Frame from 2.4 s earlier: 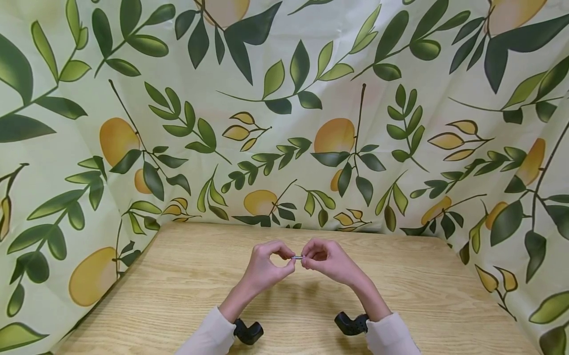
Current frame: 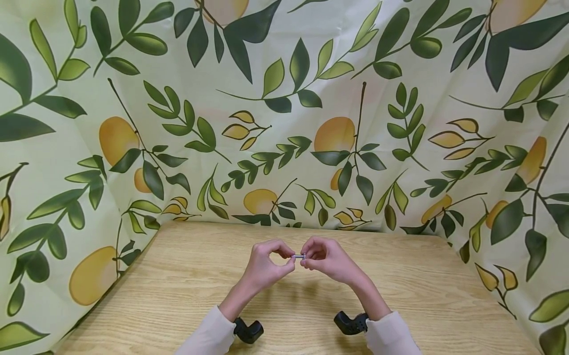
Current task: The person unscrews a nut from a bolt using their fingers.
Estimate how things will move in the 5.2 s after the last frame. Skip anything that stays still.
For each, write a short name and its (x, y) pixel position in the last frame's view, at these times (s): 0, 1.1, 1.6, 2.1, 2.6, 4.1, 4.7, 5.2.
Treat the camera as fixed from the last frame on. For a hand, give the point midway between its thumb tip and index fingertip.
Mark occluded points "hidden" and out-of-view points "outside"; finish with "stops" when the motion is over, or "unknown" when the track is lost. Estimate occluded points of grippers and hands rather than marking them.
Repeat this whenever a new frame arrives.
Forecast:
silver metal bolt: (297, 256) (298, 256) (298, 255) (297, 256) (298, 256) (296, 255) (288, 257) (282, 259)
small silver nut: (303, 256) (303, 257) (305, 255) (305, 256) (306, 256) (309, 253) (309, 248) (314, 248)
left hand: (297, 261) (297, 260) (298, 260) (297, 260) (298, 261) (295, 258) (288, 260) (282, 262)
right hand: (304, 262) (306, 260) (305, 260) (306, 262) (306, 262) (309, 257) (310, 252) (314, 252)

